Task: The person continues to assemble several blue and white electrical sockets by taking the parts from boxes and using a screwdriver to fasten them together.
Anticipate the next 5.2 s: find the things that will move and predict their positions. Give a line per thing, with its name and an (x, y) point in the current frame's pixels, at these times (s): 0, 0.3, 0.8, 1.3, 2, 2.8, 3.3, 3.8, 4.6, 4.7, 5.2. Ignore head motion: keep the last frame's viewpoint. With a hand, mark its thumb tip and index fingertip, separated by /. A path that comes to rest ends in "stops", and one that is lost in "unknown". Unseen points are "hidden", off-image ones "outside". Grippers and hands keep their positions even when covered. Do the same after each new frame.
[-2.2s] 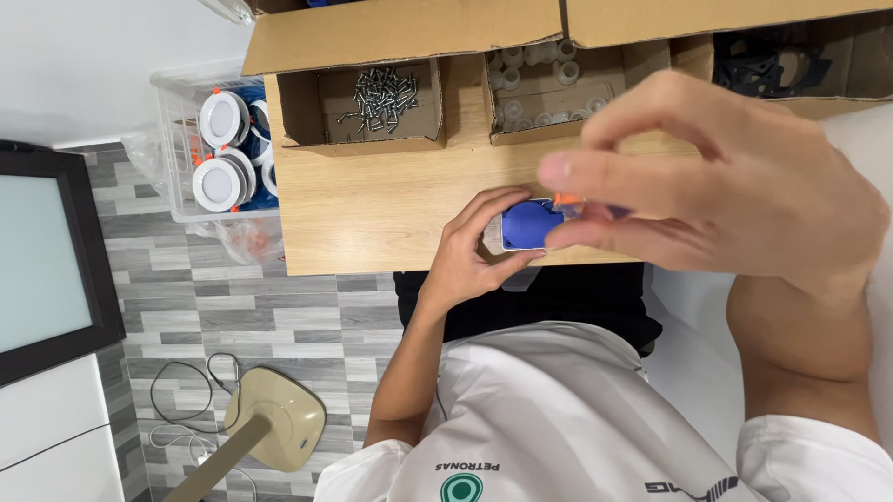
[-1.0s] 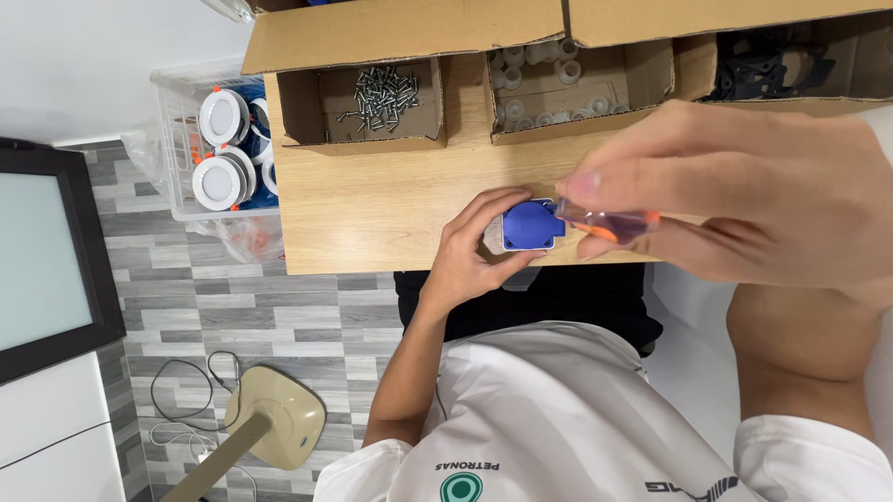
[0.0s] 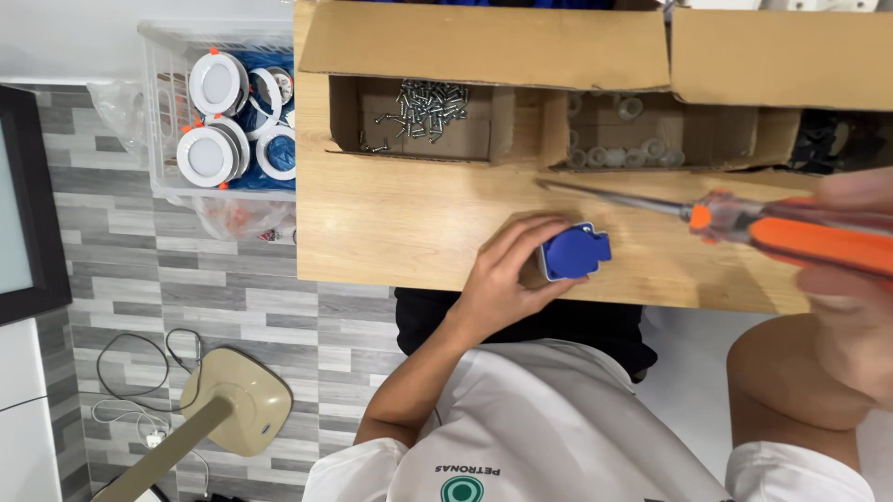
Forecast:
orange-handled screwdriver: (760, 226) (615, 157) (579, 133) (728, 185) (730, 299) (674, 370) (655, 375) (658, 370) (700, 394) (746, 409) outside
blue and white socket: (571, 254) (575, 260) (579, 264) (581, 267) stops
small metal screw: hidden hidden hidden (487, 127) (516, 220) (522, 328) (509, 322) (514, 318) (524, 338) (558, 361) (667, 432)
left hand: (590, 287)/(571, 231) (585, 292)/(573, 235) (585, 289)/(580, 238) (598, 323)/(583, 242) (524, 290)/(506, 258) (512, 339)/(521, 329) (501, 320)/(511, 313) (510, 326)/(522, 318) (511, 333)/(526, 328) (536, 353)/(551, 350) (587, 345)/(585, 274)
right hand: (829, 267)/(825, 186) (627, 179)/(624, 160) (578, 156)/(633, 171) (775, 218)/(802, 185) (779, 333)/(867, 359) (725, 406)/(767, 405) (701, 409)/(740, 408) (706, 404)/(737, 401) (740, 427)/(799, 443) (780, 434)/(881, 456) outside

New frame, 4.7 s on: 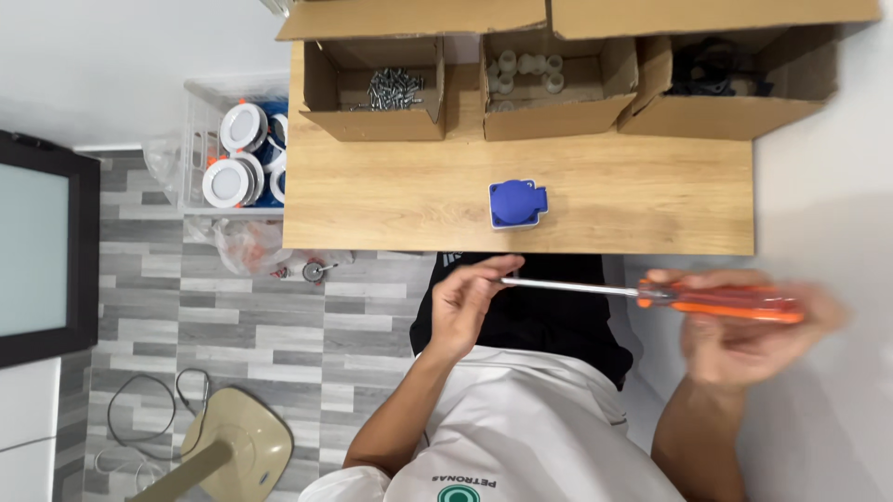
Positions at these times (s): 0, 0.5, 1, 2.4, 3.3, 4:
orange-handled screwdriver: (663, 296) (690, 190) (623, 145) (611, 181) (609, 176) (619, 188)
small metal screw: (498, 280) (535, 241) (522, 221) (519, 217) (522, 216) (527, 218)
left hand: (486, 288)/(500, 285) (509, 242)/(504, 184) (522, 239)/(517, 182) stops
right hand: (697, 315)/(778, 308) (713, 207)/(819, 118) (631, 160)/(695, 73) (632, 201)/(618, 132) (609, 203)/(615, 114) (552, 229)/(628, 138)

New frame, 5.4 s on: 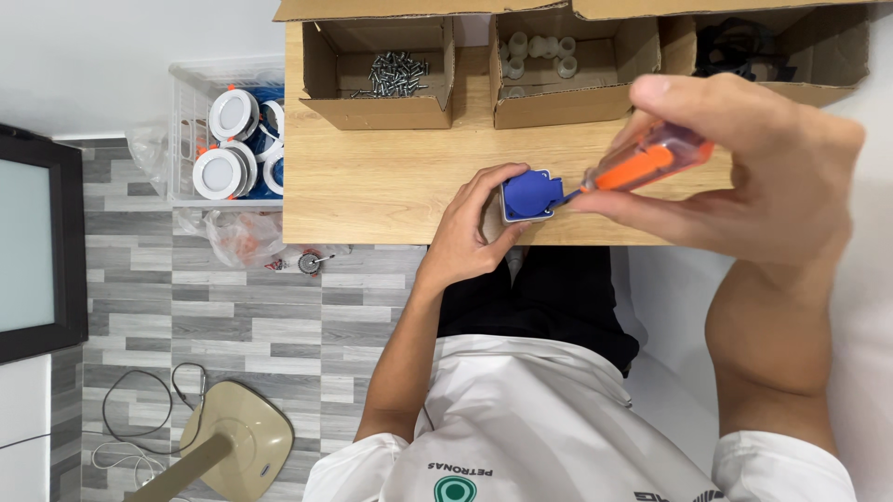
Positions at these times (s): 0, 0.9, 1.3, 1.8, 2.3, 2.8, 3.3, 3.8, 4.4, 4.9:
orange-handled screwdriver: (631, 167) (627, 175) (627, 179) (625, 177) (633, 160) (630, 162) (625, 153) (625, 181) (621, 121) (687, 190)
blue and white socket: (529, 197) (528, 197) (529, 196) (529, 197) (530, 195) (531, 195) (532, 198) (529, 200) (525, 179) (527, 173)
small metal screw: (548, 211) (549, 212) (548, 211) (550, 210) (552, 209) (554, 210) (555, 209) (549, 200) (549, 175) hidden
left hand: (527, 231)/(528, 177) (528, 232)/(528, 176) (527, 231)/(528, 177) (527, 231)/(528, 177) (529, 231)/(528, 177) (528, 230)/(530, 176) (539, 233)/(530, 181) (532, 235)/(525, 183) (544, 215)/(506, 169) (545, 203)/(509, 164)
right hand: (575, 203)/(653, 92) (561, 187)/(627, 116) (649, 212)/(622, 138) (555, 212)/(622, 135) (603, 203)/(650, 106) (655, 191)/(630, 109) (586, 208)/(626, 102) (670, 193)/(625, 140) (595, 169)/(658, 54) (692, 199)/(694, 147)

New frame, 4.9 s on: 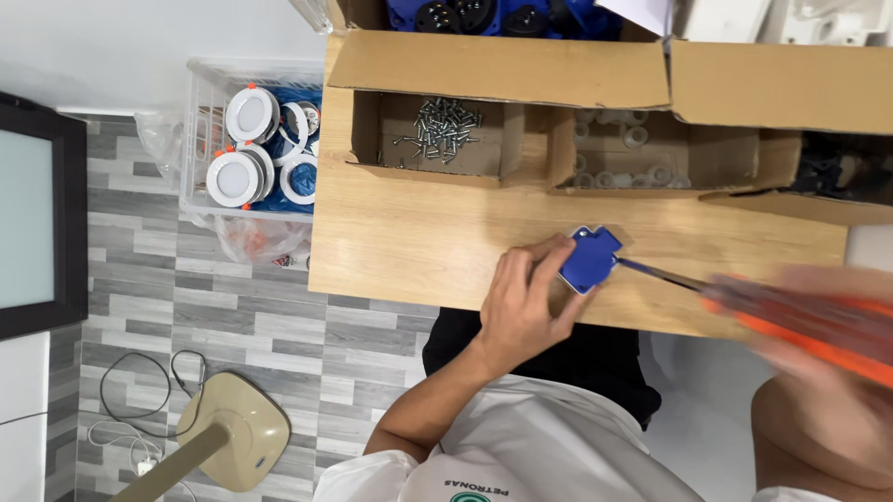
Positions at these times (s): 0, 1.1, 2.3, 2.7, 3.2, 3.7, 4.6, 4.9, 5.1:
orange-handled screwdriver: (767, 312) (565, 145) (701, 353) (703, 377) (684, 380) (593, 386) (568, 436) (608, 392) (619, 384)
blue and white socket: (587, 261) (596, 273) (597, 286) (597, 286) (597, 286) (597, 286) (592, 276) (597, 273) (600, 275)
small metal screw: hidden hidden (511, 309) (515, 342) (525, 367) (550, 389) (658, 491) (655, 441) hidden
left hand: (600, 289)/(569, 250) (598, 300)/(588, 255) (513, 324)/(512, 296) (513, 344)/(513, 337) (520, 366)/(522, 361) (570, 433)/(574, 358) (602, 439)/(559, 472) (636, 387)/(635, 416) (647, 384)/(655, 397)
right hand: (772, 325)/(782, 267) (574, 177)/(616, 175) (772, 389)/(842, 384) (774, 408)/(839, 406) (739, 409)/(783, 390) (588, 396)/(589, 348) (585, 319)/(602, 255) stops

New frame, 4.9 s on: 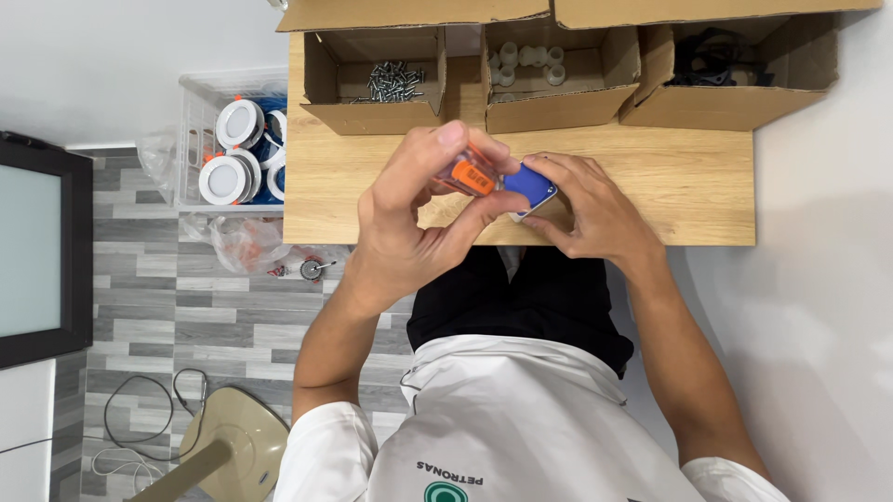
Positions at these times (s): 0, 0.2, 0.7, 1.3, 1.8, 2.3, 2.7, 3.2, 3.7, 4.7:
orange-handled screwdriver: (476, 179) (488, 178) (490, 165) hidden hidden (540, 185) (532, 167) (524, 146) hidden hidden
left hand: (522, 207)/(463, 141) (532, 206)/(487, 142) (558, 225)/(499, 123) (487, 174)/(506, 209) (533, 175)/(512, 169) (530, 203)/(579, 215) (578, 173)/(494, 144) (467, 176)/(532, 193) (559, 168)/(511, 123) (557, 173)/(519, 156)
right hand: (529, 229)/(531, 168) (528, 229)/(531, 171) (529, 226)/(526, 167) (531, 226)/(538, 184) (521, 232)/(531, 190) (538, 211)/(548, 198) (522, 228)/(531, 179) (526, 225)/(537, 176) (525, 227)/(533, 173) (526, 224)/(530, 168)

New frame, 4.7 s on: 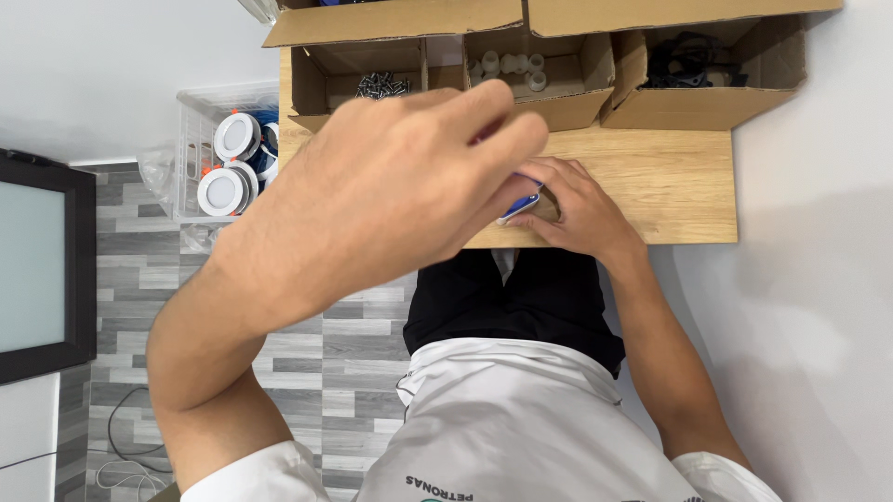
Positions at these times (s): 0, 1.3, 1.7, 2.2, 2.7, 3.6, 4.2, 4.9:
orange-handled screwdriver: hidden hidden hidden (497, 185) (469, 151) (395, 170) (263, 59) (308, 52)
left hand: (530, 178)/(492, 163) (451, 185)/(499, 212) (528, 181)/(492, 170) (477, 173)/(498, 205) (500, 165)/(496, 101) (413, 213)/(343, 132) (293, 76)/(184, 39) (341, 71)/(260, 34)
right hand: (515, 228)/(517, 173) (519, 222)/(522, 197) (514, 228)/(521, 185) (518, 228)/(527, 189) (515, 228)/(517, 174) stops

